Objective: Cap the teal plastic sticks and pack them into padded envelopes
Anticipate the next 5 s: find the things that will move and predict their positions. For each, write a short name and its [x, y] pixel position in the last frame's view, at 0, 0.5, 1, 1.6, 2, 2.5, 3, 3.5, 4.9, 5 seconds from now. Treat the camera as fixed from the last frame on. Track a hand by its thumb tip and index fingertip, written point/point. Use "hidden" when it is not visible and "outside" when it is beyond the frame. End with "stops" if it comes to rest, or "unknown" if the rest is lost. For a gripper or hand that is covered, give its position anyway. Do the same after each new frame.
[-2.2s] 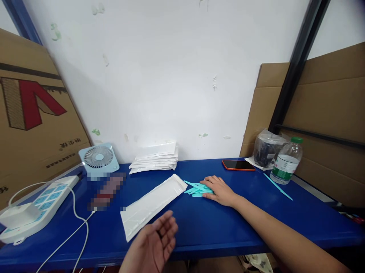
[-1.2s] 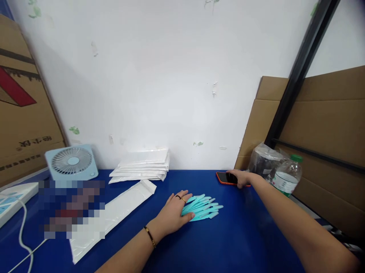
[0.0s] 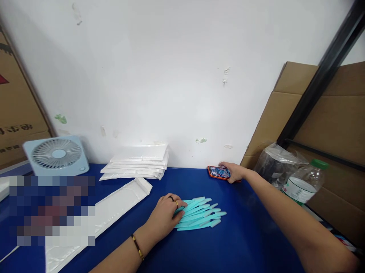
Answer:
bunch of teal plastic sticks: [200, 215] [206, 235] [200, 247] stops
teal plastic stick: hidden hidden [191, 213] [191, 213] [191, 213] [192, 211] [189, 205] hidden hidden hidden
left hand: [183, 212]/[190, 207] [184, 221]/[187, 222] [169, 198]/[170, 200] [180, 204]/[177, 204] [172, 198]/[172, 200] [181, 211]/[178, 211] [182, 212]/[178, 210] [174, 203]/[170, 203] [174, 205]/[172, 202] [178, 210]/[175, 207]
right hand: [231, 181]/[219, 167] [219, 194]/[215, 193] [201, 195]/[201, 195] [201, 208]/[203, 205] [202, 203]/[204, 201] [203, 214]/[205, 211] [209, 217]/[209, 212] [208, 205]/[211, 203] [214, 205]/[216, 204] [220, 214]/[220, 211]

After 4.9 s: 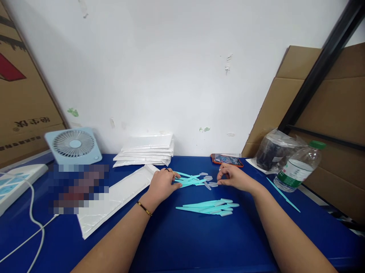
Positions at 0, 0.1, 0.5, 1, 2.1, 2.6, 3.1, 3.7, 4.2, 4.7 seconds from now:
bunch of teal plastic sticks: [209, 207] [209, 207] [209, 207] [209, 207] [209, 207] [209, 207] [209, 207] [209, 207] [209, 207] [196, 186]
teal plastic stick: hidden hidden hidden hidden hidden hidden [206, 204] [198, 188] hidden hidden
teal plastic stick: hidden hidden hidden hidden hidden hidden [200, 212] [202, 210] [200, 192] hidden
teal plastic stick: hidden hidden hidden hidden hidden hidden [211, 216] [211, 216] [209, 212] [202, 204]
left hand: [183, 184]/[180, 182] [186, 187]/[183, 185] [191, 198]/[187, 201] [182, 186]/[181, 188] [195, 196]/[192, 193] [185, 185]/[183, 187] [194, 208]/[191, 207] [194, 213]/[190, 209] [194, 202]/[190, 198] [196, 200]/[192, 187]
right hand: [218, 184]/[220, 183] [224, 190]/[224, 188] [218, 196]/[218, 196] [218, 189]/[218, 187] [224, 201]/[222, 199] [215, 184]/[215, 184] [226, 207]/[224, 204] [219, 212]/[217, 206] [222, 203]/[222, 198] [222, 191]/[221, 189]

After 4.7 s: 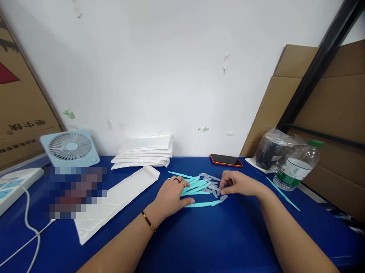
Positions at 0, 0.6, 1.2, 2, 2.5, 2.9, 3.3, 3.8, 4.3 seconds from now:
bunch of teal plastic sticks: [195, 187] [201, 203] [197, 203] stops
teal plastic stick: [182, 175] [182, 175] [186, 178] [187, 177] [189, 174] stops
teal plastic stick: hidden hidden hidden hidden hidden [192, 185] [189, 177] stops
left hand: [195, 201]/[191, 188] [191, 188]/[192, 184] [178, 178]/[177, 179] [177, 177]/[177, 178] [184, 184]/[182, 183] [186, 186]/[183, 187] [183, 178]/[181, 179] [184, 178]/[183, 179] [186, 191]/[183, 191]
right hand: [221, 192]/[221, 189] [205, 175]/[205, 177] [205, 182]/[199, 182] [201, 178]/[200, 179] [210, 173]/[208, 174] [212, 178]/[210, 178] [205, 175]/[203, 176] [197, 177]/[194, 178] [220, 181]/[219, 179]

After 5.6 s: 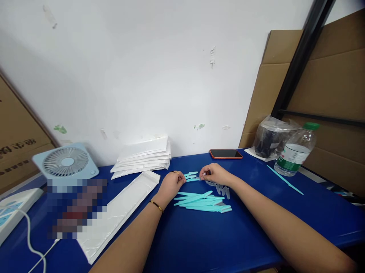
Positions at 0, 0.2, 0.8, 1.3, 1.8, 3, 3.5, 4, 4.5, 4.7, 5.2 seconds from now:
teal plastic stick: hidden hidden hidden hidden hidden [195, 196] [195, 196] [199, 194] [198, 184] stops
left hand: [185, 180]/[185, 182] [186, 180]/[186, 182] [190, 190]/[189, 192] [180, 177]/[181, 181] [182, 176]/[183, 181] [187, 183]/[185, 183] [187, 181]/[186, 181] [189, 194]/[188, 193] [185, 186]/[184, 190] [186, 185]/[184, 190] [190, 186]/[189, 183]
right hand: [202, 179]/[201, 179] [199, 179]/[197, 179] [210, 179]/[210, 179] [207, 169]/[201, 169] [202, 174]/[193, 174] [206, 183]/[205, 183] [203, 179]/[202, 179] [213, 178]/[214, 178] [212, 178]/[210, 180] [211, 178]/[209, 180] [216, 177]/[213, 177]

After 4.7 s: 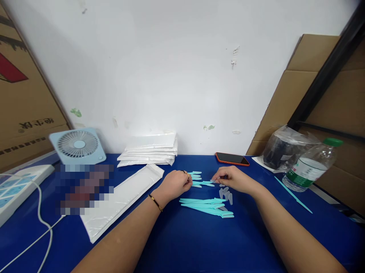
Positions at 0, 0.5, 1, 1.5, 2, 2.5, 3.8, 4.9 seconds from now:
left hand: [189, 183]/[187, 188] [193, 185]/[193, 181] [193, 185]/[191, 188] [191, 180]/[189, 182] [197, 190]/[195, 185] [195, 180]/[196, 184] [205, 206]/[201, 197] [194, 181]/[192, 183]
right hand: [217, 180]/[213, 182] [221, 180]/[218, 179] [223, 181]/[223, 181] [223, 179]/[223, 180] [222, 192]/[219, 189] [223, 165]/[220, 163] [234, 194]/[231, 193] [221, 179]/[219, 178]

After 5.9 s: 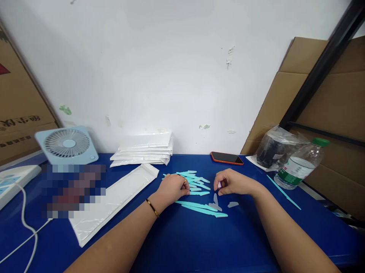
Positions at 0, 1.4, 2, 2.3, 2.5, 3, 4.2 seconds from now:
teal plastic stick: hidden [199, 206] [200, 194] stops
clear plastic cap: [215, 206] [215, 206] [214, 194] [212, 194] [211, 194] [210, 193] [205, 194]
right hand: [219, 197]/[216, 193] [211, 193]/[211, 191] [220, 196]/[217, 195] [218, 194]/[214, 196] [217, 194]/[212, 195] [215, 193]/[212, 194] [209, 193]/[205, 195]

